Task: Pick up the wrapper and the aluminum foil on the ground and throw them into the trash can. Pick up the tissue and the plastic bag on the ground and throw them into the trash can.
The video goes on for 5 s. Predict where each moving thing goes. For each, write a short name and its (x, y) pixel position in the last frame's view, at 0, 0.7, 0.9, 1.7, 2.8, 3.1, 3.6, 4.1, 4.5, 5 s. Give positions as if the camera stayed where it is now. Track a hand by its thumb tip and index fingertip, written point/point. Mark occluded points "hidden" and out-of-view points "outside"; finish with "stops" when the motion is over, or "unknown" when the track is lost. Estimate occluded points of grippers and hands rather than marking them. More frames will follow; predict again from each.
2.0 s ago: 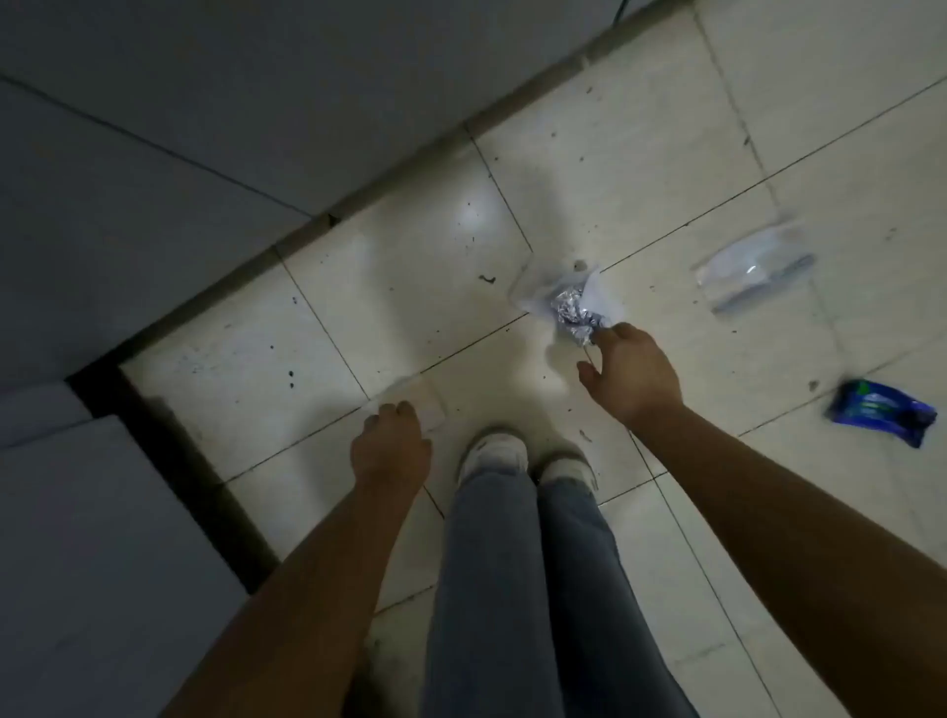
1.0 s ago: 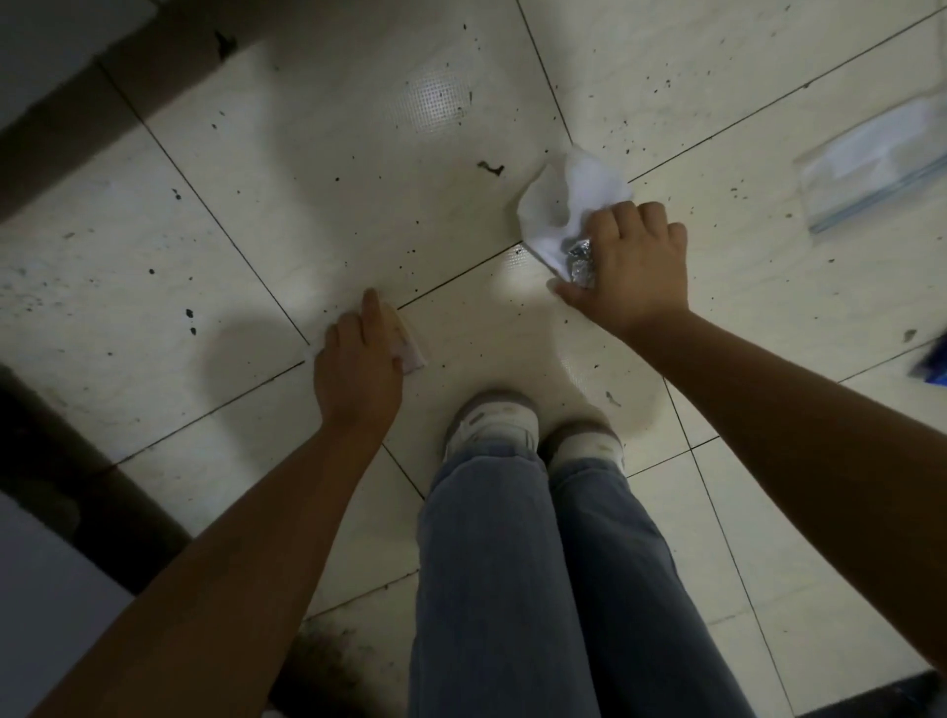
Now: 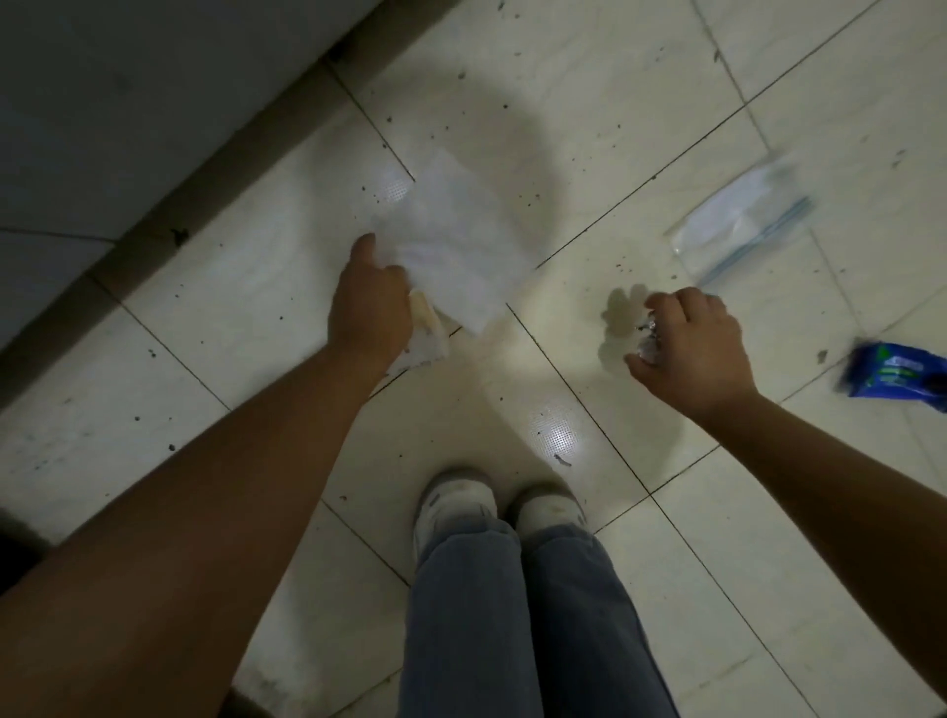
stained whitish wrapper: (423, 332) outside hidden hidden hidden hidden hidden hidden hidden hidden
crumpled aluminum foil: (650, 336) outside hidden outside hidden hidden hidden hidden hidden hidden
thin white tissue sheet: (456, 240) (452, 370) (451, 408) (451, 408) (451, 408) (451, 408) (451, 408) (451, 408) (449, 391) (468, 370)
left hand: (388, 280)/(381, 267) (944, 489)/(816, 469) unknown
right hand: (641, 379)/(659, 327) outside unknown

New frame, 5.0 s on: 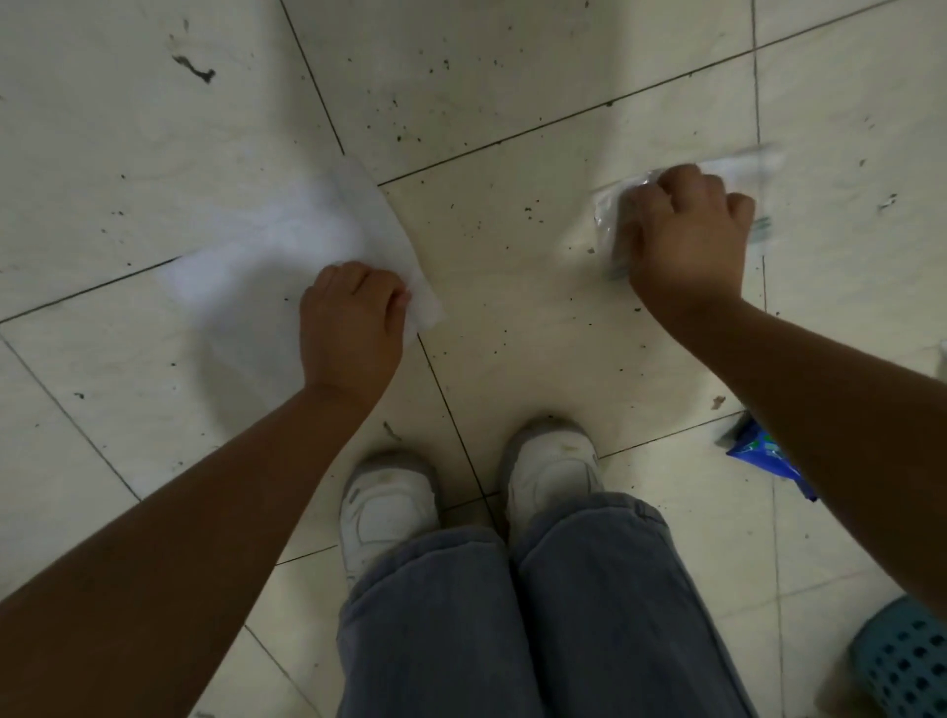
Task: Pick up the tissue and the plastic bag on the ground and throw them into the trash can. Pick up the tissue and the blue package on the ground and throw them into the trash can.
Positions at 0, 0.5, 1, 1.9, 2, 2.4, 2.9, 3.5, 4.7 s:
thin white tissue sheet: (296, 281) (308, 264) (335, 276) outside outside outside outside stops
small clear zip bag: (688, 200) (688, 207) (667, 271) outside outside outside outside stops
left hand: (398, 298)/(388, 316) (410, 284)/(396, 303) (403, 343)/(388, 356) unknown
right hand: (651, 212)/(649, 196) (623, 268)/(642, 251) (633, 358)/(639, 355) unknown

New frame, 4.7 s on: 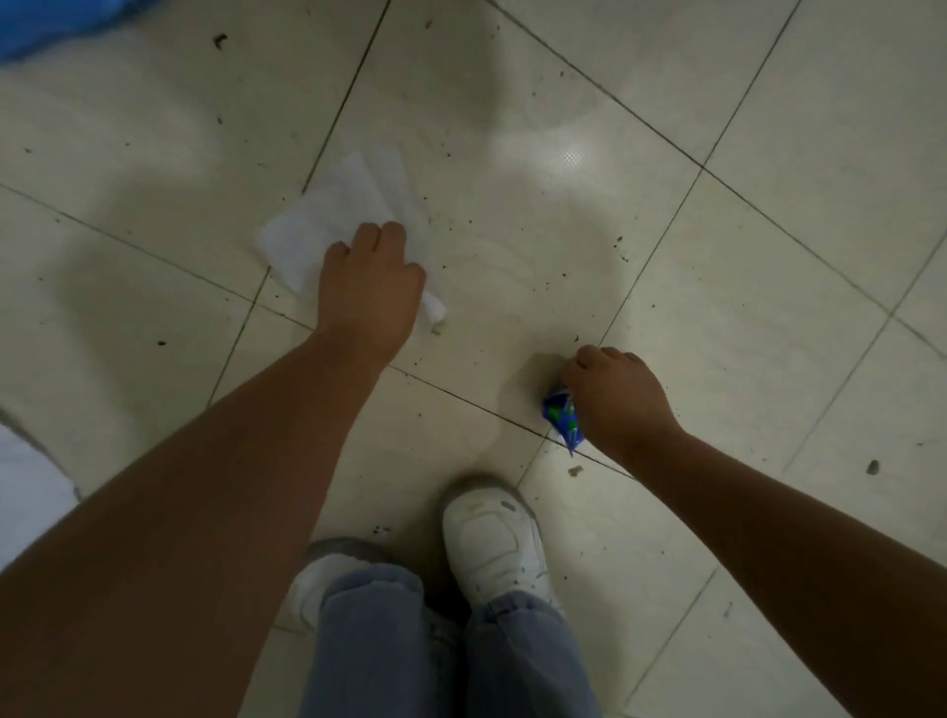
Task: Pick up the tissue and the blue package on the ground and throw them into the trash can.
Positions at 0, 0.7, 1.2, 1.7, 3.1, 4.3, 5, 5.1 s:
large creased white tissue: (30, 489) (30, 489) (30, 489) (30, 489) (30, 489) outside hidden hidden
light blue tissue package: (59, 21) (59, 21) (59, 21) (59, 21) (59, 21) (8, 180) hidden hidden

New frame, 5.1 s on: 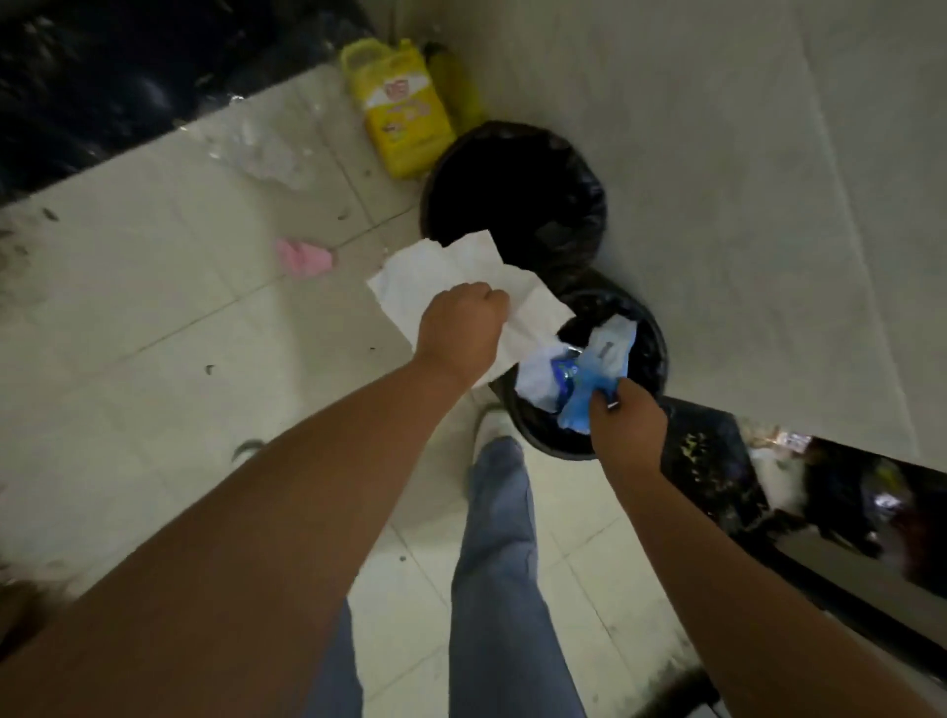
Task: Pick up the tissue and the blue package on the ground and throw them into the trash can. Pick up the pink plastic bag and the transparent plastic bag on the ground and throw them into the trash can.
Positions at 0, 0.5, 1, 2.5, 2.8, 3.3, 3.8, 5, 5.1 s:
large creased white tissue: (462, 296) (563, 363) (543, 354) stops
light blue tissue package: (598, 370) (619, 389) (576, 359) stops
pink plastic bag: (305, 258) (305, 258) (305, 258) (280, 244) (235, 233) (188, 220) (194, 105) (543, 388) (526, 397)
large transparent plastic bag: (259, 145) (259, 145) (259, 145) (259, 145) (259, 145) (260, 170) (302, 97) (568, 375) (564, 376)
left hand: (467, 376)/(480, 356) (597, 366)/(597, 344) (552, 316)/(548, 266) (252, 239)/(258, 247) (206, 239)/(209, 247) (155, 227)/(160, 237) (132, 98)/(138, 112) (544, 363)/(540, 358) (524, 372)/(519, 367)
right hand: (604, 393)/(599, 413) (659, 412)/(652, 407) (581, 330)/(606, 295) (286, 187)/(292, 164) (257, 192)/(290, 160) (281, 186)/(289, 197) (303, 185)/(308, 216) (553, 397)/(560, 379) (544, 402)/(550, 385)

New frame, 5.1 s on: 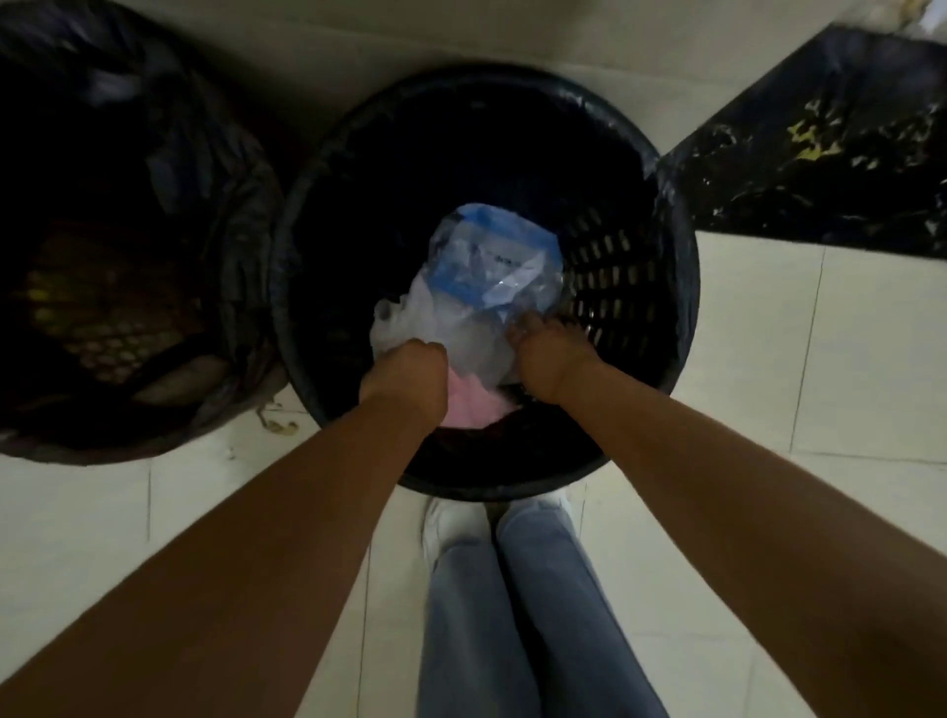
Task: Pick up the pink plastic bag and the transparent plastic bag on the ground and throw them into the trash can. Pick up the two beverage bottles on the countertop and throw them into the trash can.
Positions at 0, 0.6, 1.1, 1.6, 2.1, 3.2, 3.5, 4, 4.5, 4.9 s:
pink plastic bag: (471, 400) (447, 401) stops
large transparent plastic bag: (481, 314) (475, 334) stops

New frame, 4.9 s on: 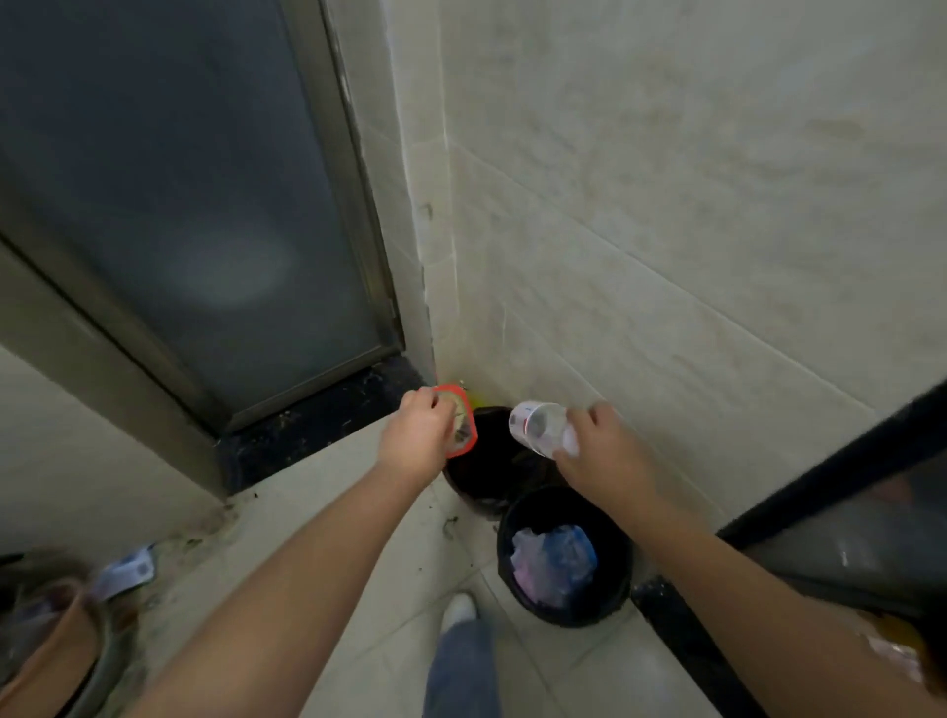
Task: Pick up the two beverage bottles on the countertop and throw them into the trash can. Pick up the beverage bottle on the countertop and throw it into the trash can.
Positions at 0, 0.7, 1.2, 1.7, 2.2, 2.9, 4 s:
red and blue labeled bottle: (454, 419) (477, 470) (470, 447) stops
clear bottle with white label: (542, 428) (506, 478) (488, 467) stops
left hand: (449, 426)/(443, 404) (475, 477)/(474, 464) (437, 420)/(426, 404) (5, 661)/outside unknown
right hand: (562, 452)/(571, 425) (501, 479)/(516, 469) (465, 433)/(476, 428) (82, 598)/(52, 505) unknown

